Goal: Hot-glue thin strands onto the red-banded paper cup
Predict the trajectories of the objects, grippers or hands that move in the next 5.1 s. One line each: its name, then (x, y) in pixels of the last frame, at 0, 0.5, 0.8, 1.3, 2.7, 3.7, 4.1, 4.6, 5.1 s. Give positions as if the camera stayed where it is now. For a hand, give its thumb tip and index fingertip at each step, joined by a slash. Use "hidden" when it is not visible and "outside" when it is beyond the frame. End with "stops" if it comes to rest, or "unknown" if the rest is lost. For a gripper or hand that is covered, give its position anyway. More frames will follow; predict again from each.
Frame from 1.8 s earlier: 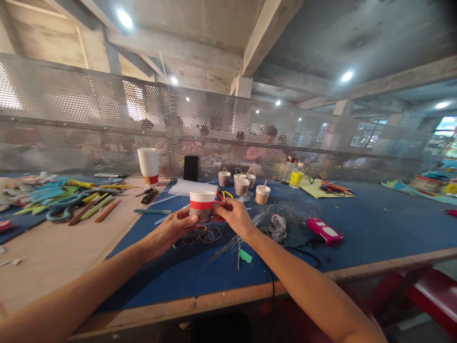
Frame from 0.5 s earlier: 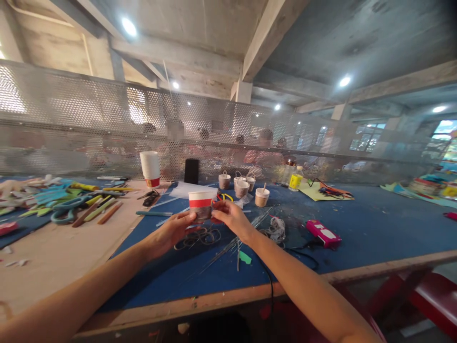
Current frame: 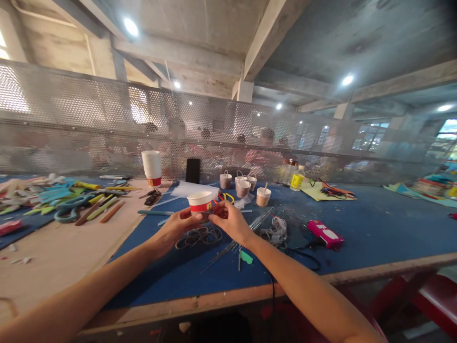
red-banded paper cup wrapped with twine: (201, 206) (201, 207) (202, 207) (201, 207) (189, 200) stops
blue hot glue gun: hidden hidden hidden hidden (229, 212) (223, 198) (220, 209) (218, 216) (217, 218)
left hand: (204, 214)/(209, 210) (204, 214)/(210, 208) (204, 216)/(211, 210) (205, 216)/(212, 210) (194, 210)/(192, 206) (193, 211)/(191, 206) (194, 212)/(196, 205) stops
right hand: (208, 216)/(214, 211) (212, 210)/(216, 212) (213, 211)/(217, 214) (213, 211)/(217, 214) (231, 218)/(241, 223) (219, 209)/(218, 212) (217, 217)/(219, 218) (217, 221)/(220, 220) (220, 219)/(221, 219)

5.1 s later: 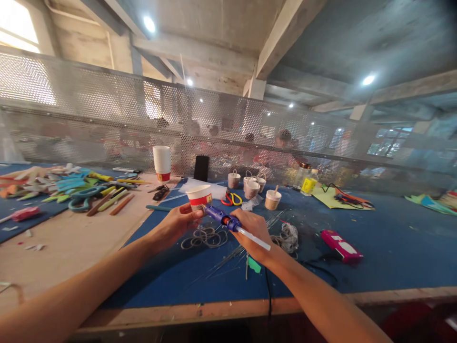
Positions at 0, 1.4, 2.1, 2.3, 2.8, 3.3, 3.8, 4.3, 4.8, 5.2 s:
blue hot glue gun: (225, 220) (232, 216) (237, 215) (238, 215) (241, 214) (243, 213) (243, 213) (244, 212) (252, 203) (247, 201)
right hand: (229, 222)/(230, 221) (231, 220)/(233, 220) (231, 219)/(235, 220) (232, 218)/(236, 220) (233, 218)/(236, 218) (233, 217)/(237, 218) (233, 218)/(237, 218) (234, 215)/(237, 217) (231, 210)/(233, 218) (239, 204)/(239, 210)

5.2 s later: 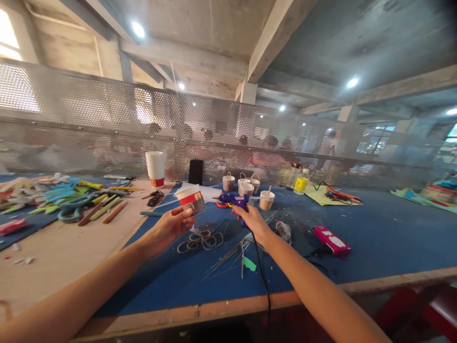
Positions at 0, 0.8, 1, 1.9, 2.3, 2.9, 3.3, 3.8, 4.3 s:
red-banded paper cup wrapped with twine: (191, 200) (193, 202) (193, 201) (197, 206) (199, 208) stops
blue hot glue gun: (235, 201) (223, 219) (216, 218) stops
left hand: (195, 212)/(191, 211) (197, 212)/(197, 208) (197, 212)/(198, 207) (199, 215)/(203, 206) (201, 218)/(207, 208) stops
right hand: (233, 206)/(234, 212) (231, 219)/(240, 222) (231, 215)/(236, 213) (213, 206)/(214, 211) (215, 206)/(217, 211) (216, 208)/(218, 213) stops

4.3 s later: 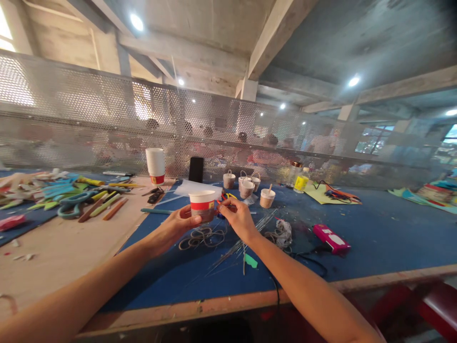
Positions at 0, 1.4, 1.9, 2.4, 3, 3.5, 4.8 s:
red-banded paper cup wrapped with twine: (203, 206) (204, 208) (204, 206) (206, 204) (207, 206) (202, 203) (191, 191)
left hand: (203, 217)/(211, 206) (203, 220)/(213, 210) (203, 215)/(210, 209) (205, 217)/(210, 209) (206, 216)/(211, 211) (202, 210)/(207, 208) (190, 203)/(190, 204)
right hand: (219, 206)/(223, 211) (215, 209)/(218, 213) (215, 206)/(219, 211) (215, 209)/(216, 213) (214, 212)/(217, 216) (214, 207)/(217, 214) (237, 191)/(235, 193)

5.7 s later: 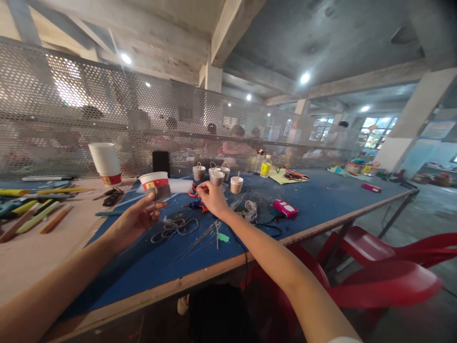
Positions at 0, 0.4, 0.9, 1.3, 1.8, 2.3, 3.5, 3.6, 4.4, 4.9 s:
blue hot glue gun: (201, 206) (201, 206) (207, 205) (220, 166) (185, 171) (177, 187) stops
right hand: (198, 189)/(196, 191) (207, 199)/(211, 201) (199, 206)/(211, 209) (218, 166)/(221, 173) (199, 183)/(201, 191) (186, 203)/(190, 203) (185, 205)/(194, 206) stops

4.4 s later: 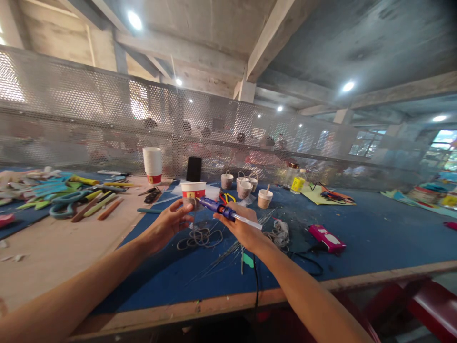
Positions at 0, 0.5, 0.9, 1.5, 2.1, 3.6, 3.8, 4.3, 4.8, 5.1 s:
blue hot glue gun: (219, 209) (219, 208) (221, 207) (222, 206) (223, 205) (229, 199) (229, 198) (226, 201) stops
right hand: (214, 214)/(223, 215) (215, 213)/(225, 215) (216, 213)/(226, 214) (219, 210)/(228, 214) (219, 210)/(228, 214) (222, 206)/(223, 202) (222, 207)/(221, 202) (219, 210)/(221, 205) stops

